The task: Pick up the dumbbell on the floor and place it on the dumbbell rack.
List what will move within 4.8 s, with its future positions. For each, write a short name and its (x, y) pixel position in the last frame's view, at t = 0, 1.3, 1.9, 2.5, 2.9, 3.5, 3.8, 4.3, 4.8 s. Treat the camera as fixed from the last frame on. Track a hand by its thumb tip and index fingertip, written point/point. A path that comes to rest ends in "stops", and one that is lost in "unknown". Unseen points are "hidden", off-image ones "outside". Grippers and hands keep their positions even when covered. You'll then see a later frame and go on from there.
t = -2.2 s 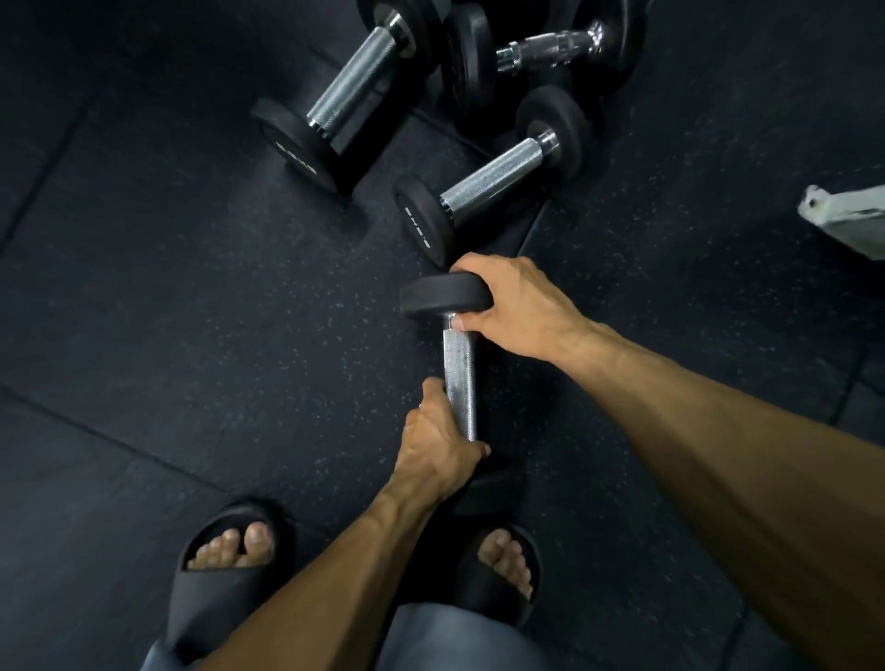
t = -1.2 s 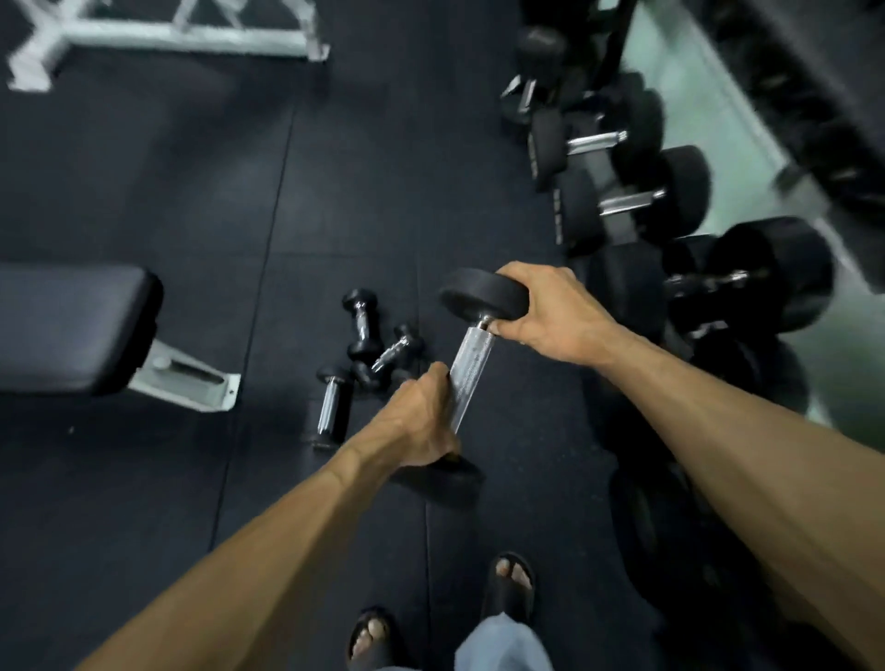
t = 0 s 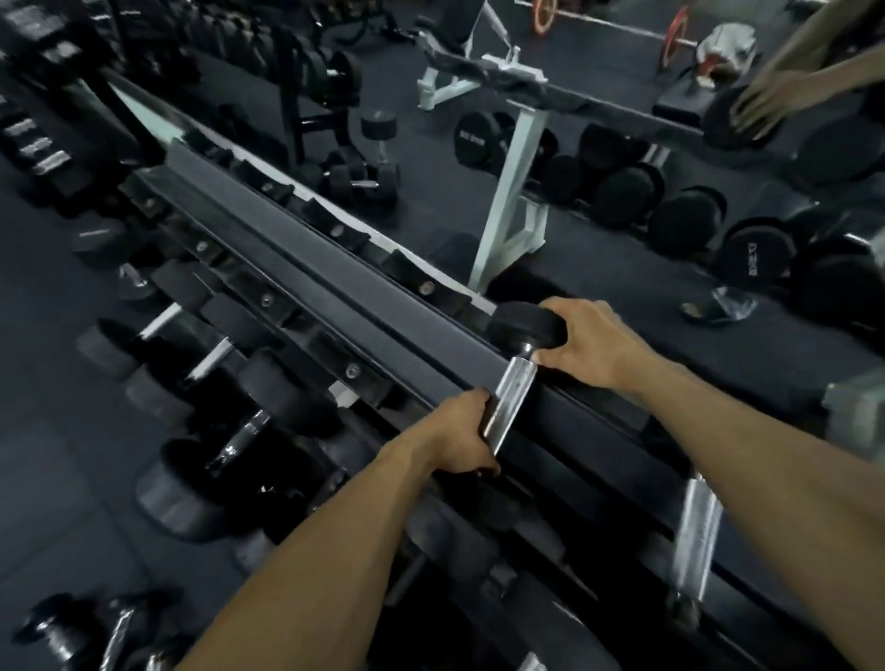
larger black dumbbell with straight chrome handle: (507, 404) (487, 397) stops
left hand: (501, 473)/(493, 420) (68, 632)/(39, 586) outside outside outside outside outside outside outside
right hand: (535, 358)/(530, 329) (66, 500)/(76, 434) outside outside/(108, 649) (149, 668)/(144, 650) (131, 660)/(121, 655) (72, 645)/(62, 642) outside outside

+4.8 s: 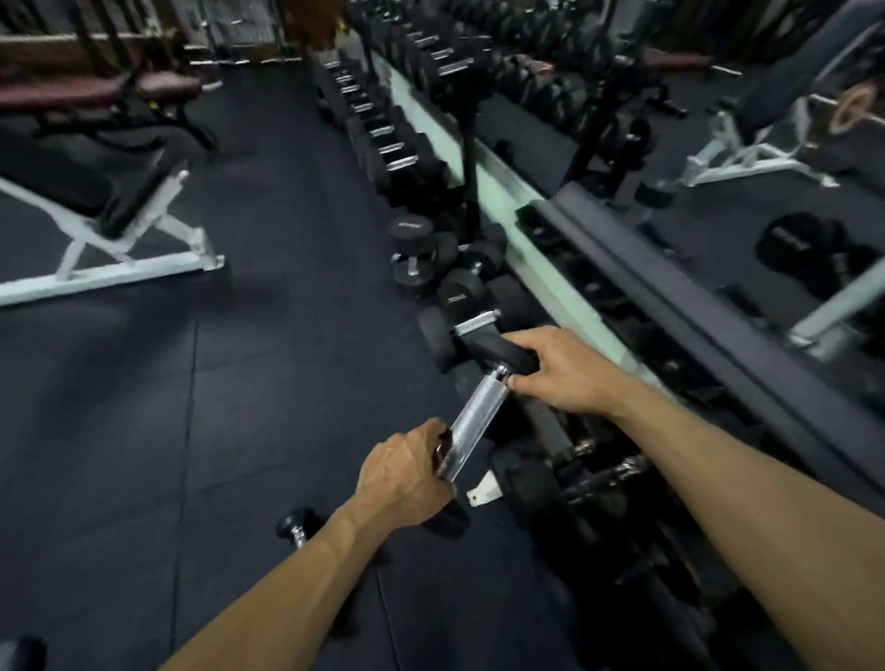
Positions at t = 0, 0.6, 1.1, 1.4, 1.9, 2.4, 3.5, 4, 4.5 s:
black dumbbell with straight chrome handle: (473, 425) (814, 420) (853, 445) (849, 441) (841, 454) stops
small black dumbbell with contoured chrome handle: (340, 576) (340, 576) (340, 576) (340, 576) (340, 576) hidden (338, 573) (341, 573) (328, 550)
left hand: (450, 478)/(445, 437) (812, 467)/(784, 429) (856, 486)/(839, 455) (857, 473)/(834, 447) (707, 428)/(682, 412) (421, 505)/(400, 487) (336, 598)/(324, 588) (329, 600)/(329, 591) (326, 575)/(323, 562)
right hand: (505, 384)/(493, 367) (879, 380)/(884, 374) outside outside (723, 344)/(713, 306) (420, 431)/(409, 391) (345, 566)/(343, 535) (351, 557)/(342, 536) (341, 526)/(324, 508)

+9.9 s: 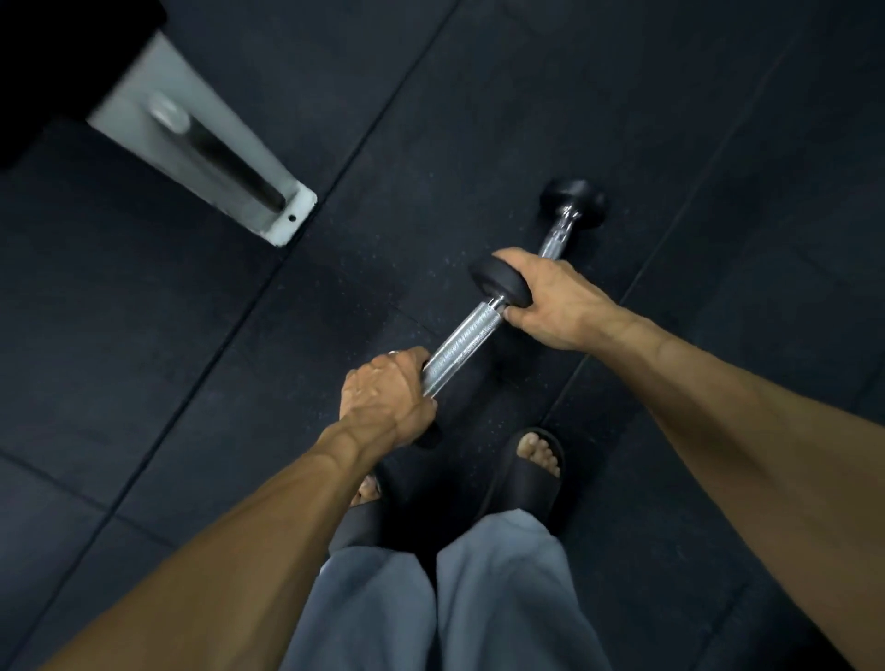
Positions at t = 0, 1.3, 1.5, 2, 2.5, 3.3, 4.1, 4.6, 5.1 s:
black dumbbell with rounded heads and contoured chrome handle: (557, 238) (557, 238) (557, 238) (557, 238) (557, 238) (557, 238) (557, 238) (553, 251) (639, 205)

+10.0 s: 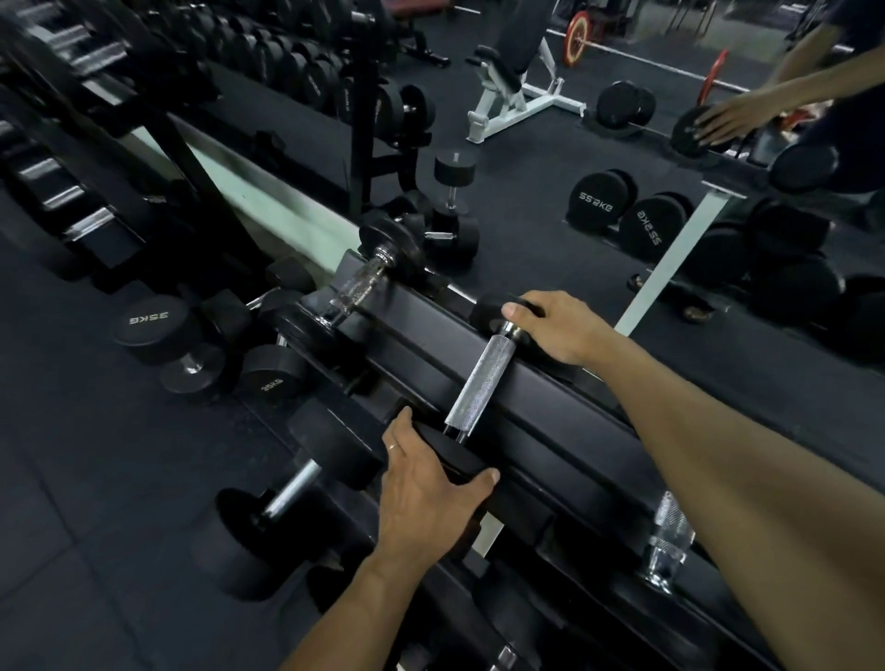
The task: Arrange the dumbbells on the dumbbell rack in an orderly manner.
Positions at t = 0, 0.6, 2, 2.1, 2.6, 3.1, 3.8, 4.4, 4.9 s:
small black dumbbell with contoured chrome handle: (669, 537) (669, 537) (689, 520) stops
left hand: (500, 469)/(414, 398) (489, 468)/(410, 392) (732, 647)/(612, 532) (727, 644)/(607, 527) (726, 651)/(601, 523) outside/(753, 651) outside outside outside
right hand: (507, 305)/(511, 321) (514, 310)/(515, 324) (719, 421)/(696, 419) (718, 421)/(697, 420) (724, 436)/(716, 416) outside outside outside outside

